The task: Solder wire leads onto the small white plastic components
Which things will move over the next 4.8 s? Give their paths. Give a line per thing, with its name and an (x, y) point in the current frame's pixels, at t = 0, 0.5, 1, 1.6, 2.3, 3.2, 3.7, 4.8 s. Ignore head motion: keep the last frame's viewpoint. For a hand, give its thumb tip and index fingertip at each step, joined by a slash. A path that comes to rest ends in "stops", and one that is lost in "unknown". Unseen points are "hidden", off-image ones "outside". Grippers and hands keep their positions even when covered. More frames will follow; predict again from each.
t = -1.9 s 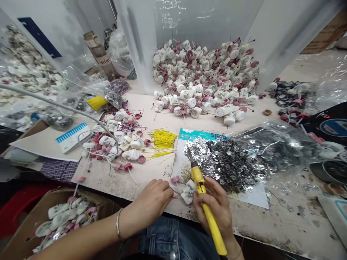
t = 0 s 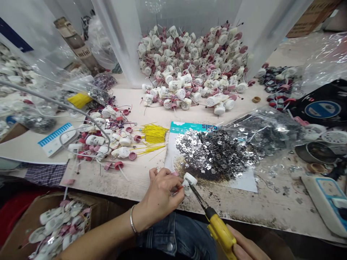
yellow soldering iron: hidden hidden (230, 205) (197, 188) (205, 199) (206, 189) (206, 185) (249, 218)
white plastic component with pink cap: (189, 181) (190, 181) (190, 182) (181, 189) (181, 186) (181, 187) (186, 190) hidden
short yellow wire lead: hidden hidden hidden hidden hidden hidden (159, 149) (209, 172)
left hand: (182, 189)/(182, 193) (182, 189)/(183, 194) (184, 189)/(181, 184) (177, 170)/(179, 174) (177, 167)/(176, 171) (178, 165)/(177, 172) (169, 158)/(169, 162) (206, 175)/(203, 180)

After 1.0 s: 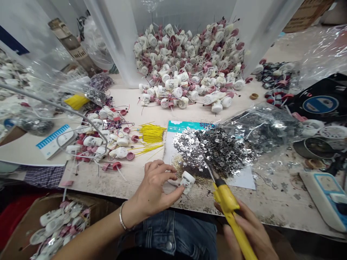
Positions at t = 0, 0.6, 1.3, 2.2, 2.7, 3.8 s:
yellow soldering iron: (227, 203) (195, 186) (202, 197) (203, 188) (204, 183) (246, 216)
white plastic component with pink cap: (187, 181) (179, 188) (179, 185) (179, 186) (184, 189) hidden
short yellow wire lead: hidden hidden hidden hidden (156, 148) (207, 170)
left hand: (182, 187)/(179, 183) (175, 169)/(177, 173) (175, 166)/(174, 170) (176, 165)/(175, 171) (167, 157)/(167, 161) (204, 173)/(201, 179)
right hand: (226, 232)/(231, 213) (193, 193)/(193, 201) (211, 214)/(209, 199) unknown

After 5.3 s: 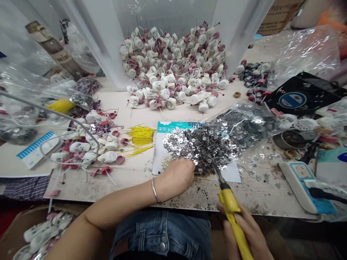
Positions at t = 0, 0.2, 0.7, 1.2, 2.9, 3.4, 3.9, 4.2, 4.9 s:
yellow soldering iron: (229, 204) (219, 190) (192, 177) (197, 169) hidden hidden (192, 197) (173, 178) (174, 171)
white plastic component with pink cap: hidden hidden (176, 184) (178, 179) (168, 177) (169, 177) (168, 178) (164, 181) hidden
short yellow wire lead: hidden (205, 185) (154, 168) (144, 179) (162, 182) (162, 182) (161, 183) (160, 184) hidden
left hand: (191, 175)/(190, 179) (200, 189)/(203, 193) (149, 170)/(155, 166) (151, 180)/(150, 183) (161, 184)/(163, 186) (162, 184)/(164, 187) (162, 185)/(164, 187) (161, 187)/(163, 186) (63, 234)/(55, 237)
right hand: (220, 215)/(221, 215) (209, 198)/(214, 209) (181, 184)/(185, 189) (184, 174)/(195, 180) unknown

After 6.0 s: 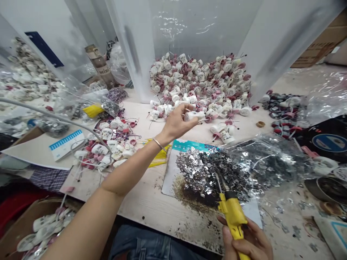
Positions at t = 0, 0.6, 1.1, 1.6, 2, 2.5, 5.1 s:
yellow soldering iron: (233, 216) (197, 205) (190, 197) (191, 201) (197, 207) (194, 214) (212, 224)
white plastic component with pink cap: (194, 116) (177, 200) (175, 208) (177, 202) (180, 203) (180, 205) (184, 203)
left hand: (196, 120)/(195, 114) (181, 208)/(179, 194) (174, 221)/(185, 177) (165, 198)/(163, 209) (152, 205)/(155, 205) (158, 213)/(158, 216) (181, 211)/(177, 202)
right hand: (224, 225)/(230, 249) (187, 216)/(191, 225) (182, 208)/(189, 215) (184, 208)/(187, 213) (192, 217)/(195, 228) (187, 227)/(192, 243) (210, 246)/(211, 238)

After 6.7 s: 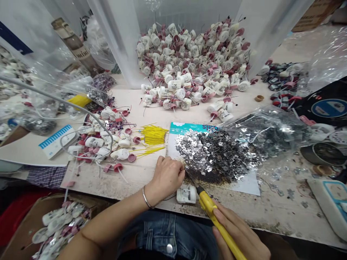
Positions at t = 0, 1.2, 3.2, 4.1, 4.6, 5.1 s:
yellow soldering iron: (209, 207) (258, 217) hidden hidden (232, 231) (256, 228)
short yellow wire lead: hidden (164, 145) (208, 179) (210, 180) (208, 180) (205, 180)
left hand: (182, 170)/(181, 175) (166, 147)/(167, 148) (202, 179)/(201, 183) (202, 178)/(201, 180) (202, 178)/(201, 181) (199, 178)/(197, 180)
right hand: (219, 228)/(216, 213) (273, 233)/(264, 222) unknown

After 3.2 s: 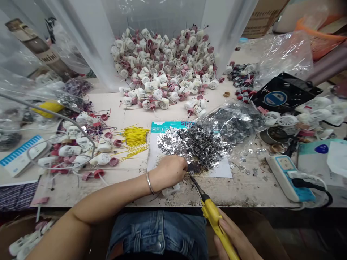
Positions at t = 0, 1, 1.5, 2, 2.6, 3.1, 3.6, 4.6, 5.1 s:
yellow soldering iron: hidden hidden (208, 212) (226, 205) (179, 179) (179, 170) (173, 174) hidden hidden
white plastic component with pink cap: (171, 190) (171, 190) (171, 190) (171, 190) (168, 185) (167, 177) stops
short yellow wire lead: (188, 170) (189, 172) (188, 172) (185, 172) (165, 169) (159, 178) (161, 181) (157, 183) (157, 183)
left hand: (182, 171)/(182, 176) (183, 171)/(182, 173) (183, 171)/(182, 174) (179, 171)/(178, 173) (159, 172)/(166, 169) (159, 181)/(161, 184) (160, 183)/(163, 185) (156, 186)/(157, 190) (154, 185)/(156, 191)

